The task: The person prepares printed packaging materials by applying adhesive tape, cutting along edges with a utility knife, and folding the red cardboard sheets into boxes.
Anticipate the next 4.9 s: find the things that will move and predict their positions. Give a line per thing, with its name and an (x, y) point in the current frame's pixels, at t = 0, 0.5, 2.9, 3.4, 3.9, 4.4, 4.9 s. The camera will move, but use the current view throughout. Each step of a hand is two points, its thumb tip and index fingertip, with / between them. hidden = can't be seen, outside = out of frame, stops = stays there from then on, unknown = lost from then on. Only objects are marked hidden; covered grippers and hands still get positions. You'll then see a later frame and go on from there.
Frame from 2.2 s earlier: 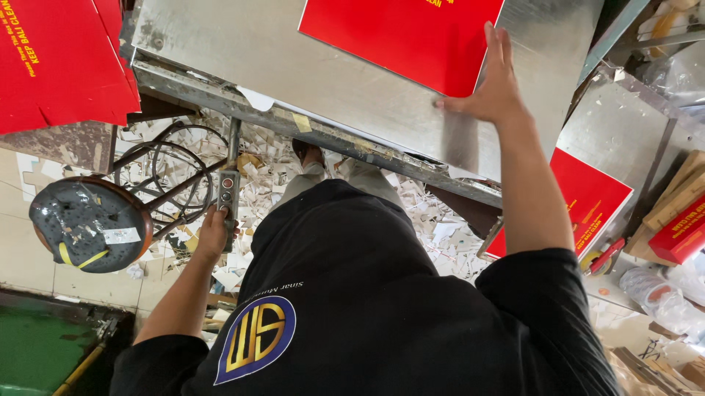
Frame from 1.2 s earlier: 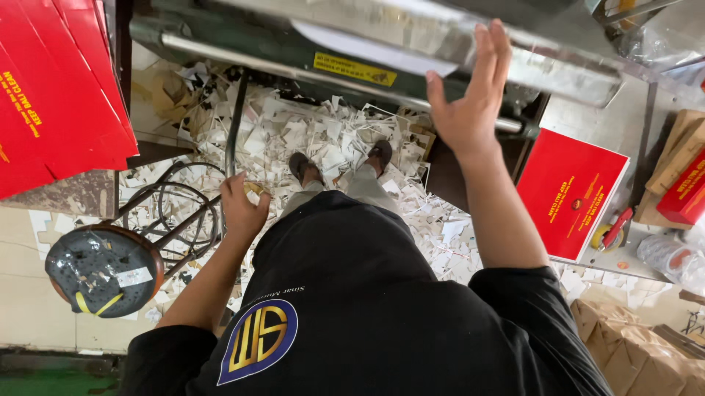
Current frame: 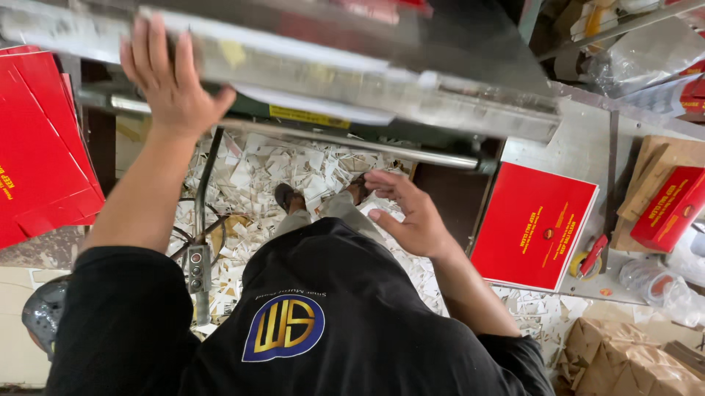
red printed cardboard sheet: (374, 7) (374, 7) (291, 111) (311, 126) (345, 136) (262, 79) (260, 98)
red printed cardboard sheet: hidden hidden (282, 147) (287, 156) (304, 199) (377, 188) (351, 162)
left hand: (236, 78)/(181, 24) (236, 181)/(205, 159) (230, 51)/(192, 44) (174, 48)/(161, 30) (218, 53)/(202, 50) (180, 55)/(178, 38) (172, 77)/(178, 75)
right hand: (373, 217)/(375, 178) (401, 124)/(408, 121) (384, 181)/(391, 165) (399, 153)/(403, 142) (432, 169)/(441, 162) (428, 206)/(429, 189) (377, 174)/(391, 173)

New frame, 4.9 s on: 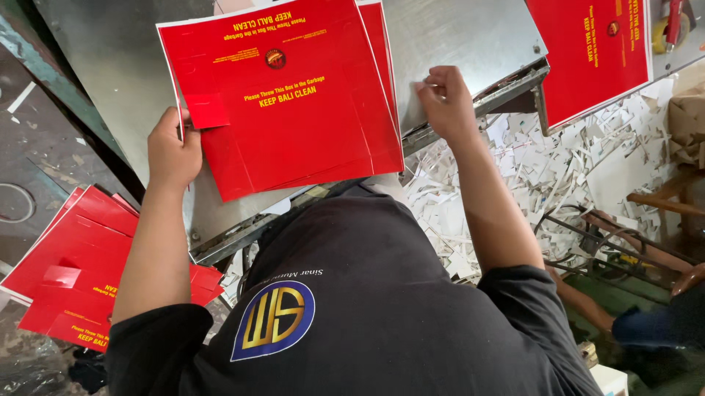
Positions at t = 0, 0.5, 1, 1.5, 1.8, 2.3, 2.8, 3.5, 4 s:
red printed cardboard sheet: (275, 97) (280, 85) (297, 58) (300, 46) stops
red printed cardboard sheet: (383, 99) (340, 161) (458, 106) (568, 137) (586, 152) (458, 90) (414, 119) (358, 77) (360, 69)
left hand: (191, 136)/(195, 132) (164, 155)/(158, 136) (327, 139)/(304, 91) (421, 143)/(413, 144) (460, 118)/(457, 119) (390, 90)/(383, 95) (344, 114)/(344, 107) (223, 65)/(222, 56) (222, 58)/(220, 46)
right hand: (420, 89)/(431, 79) (402, 163)/(400, 151) (564, 175)/(557, 153) outside outside (630, 131)/(704, 86) (449, 35)/(458, 38) (553, 30)/(537, 20) (566, 24)/(544, 33)

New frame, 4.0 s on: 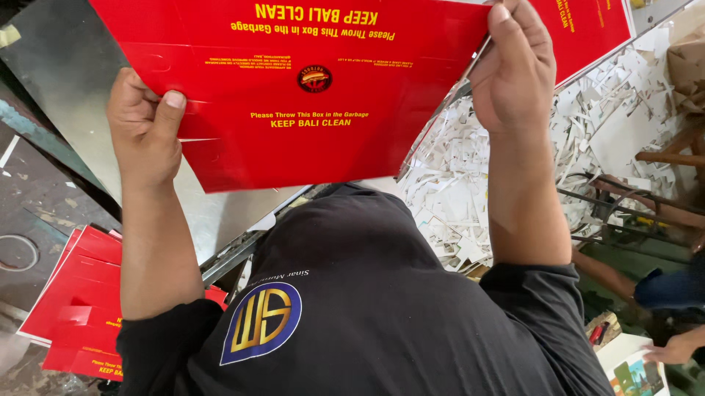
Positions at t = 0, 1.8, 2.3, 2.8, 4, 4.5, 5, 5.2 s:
red printed cardboard sheet: (308, 88) (316, 60) hidden hidden (418, 134) (401, 167) (382, 169) (365, 182)
left hand: (176, 97)/(174, 85) (142, 37)/(136, 20) unknown
right hand: (502, 12)/(483, 25) (506, 79)/(508, 69) (512, 122)/(513, 111) (498, 199)/(517, 183) (468, 102)/(462, 87) (444, 128)/(443, 113) (407, 143)/(415, 136) (400, 138)/(400, 131)

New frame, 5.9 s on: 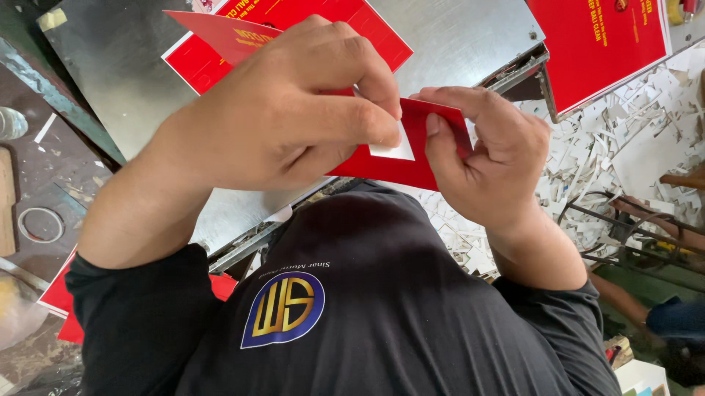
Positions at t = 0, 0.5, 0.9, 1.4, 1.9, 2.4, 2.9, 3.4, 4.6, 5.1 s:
red printed cardboard sheet: (380, 148) (408, 155) (385, 153) (385, 168) (405, 171) (396, 178) (358, 144) (268, 106) (388, 170) (367, 155)
left hand: (360, 103)/(387, 153) (376, 148)/(388, 178) (360, 155)/(346, 181) (358, 145)/(344, 178) (375, 147)/(363, 189) (388, 163)/(385, 181) (386, 230)/(381, 196) (370, 207)/(356, 212) (369, 137)/(364, 139) unknown
right hand: (445, 123)/(429, 107) (443, 127)/(447, 104) (428, 151)/(431, 124) (426, 159)/(410, 139) (442, 151)/(431, 150) (436, 154)/(430, 154) (405, 187)/(416, 159) (391, 206)/(408, 165) (409, 134)/(403, 102) (418, 109)/(417, 114)

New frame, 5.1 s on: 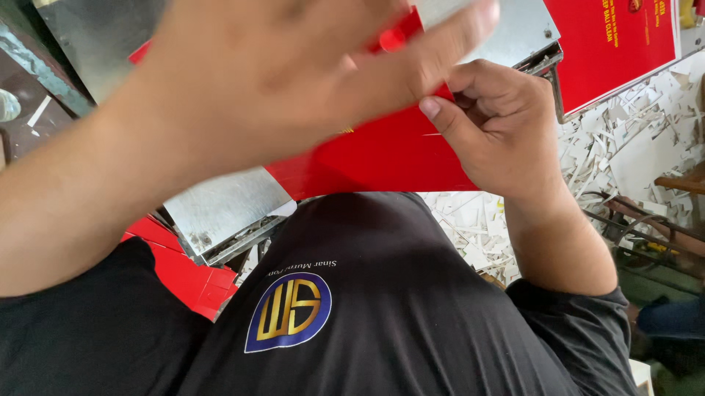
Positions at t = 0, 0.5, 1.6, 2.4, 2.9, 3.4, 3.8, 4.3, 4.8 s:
red printed cardboard sheet: (374, 148) (385, 160) (395, 165) (381, 159) (396, 152) (381, 148) (379, 115) (384, 122) (382, 131)
right hand: (430, 103)/(429, 108) (425, 95)/(415, 88) (419, 124)/(411, 123) (441, 135)/(433, 124) (438, 139)/(429, 127) (436, 140)/(437, 111) (459, 134)/(454, 117) (469, 117)/(461, 114) (444, 137)/(454, 127)

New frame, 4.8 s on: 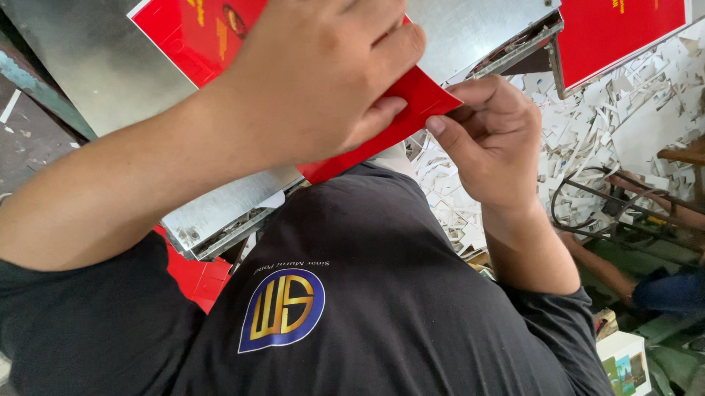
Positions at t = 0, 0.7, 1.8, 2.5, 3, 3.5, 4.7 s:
red printed cardboard sheet: (165, 31) (165, 31) (253, 59) (87, 234) outside outside hidden
red printed cardboard sheet: (369, 116) (320, 27) hidden (362, 13) (237, 179) stops
left hand: (400, 92)/(388, 52) (408, 89)/(387, 44) (233, 64)/(173, 76) (58, 267)/(80, 280) (33, 315)/(8, 286) outside unknown
right hand: (432, 121)/(443, 110) (463, 96)/(460, 97) unknown

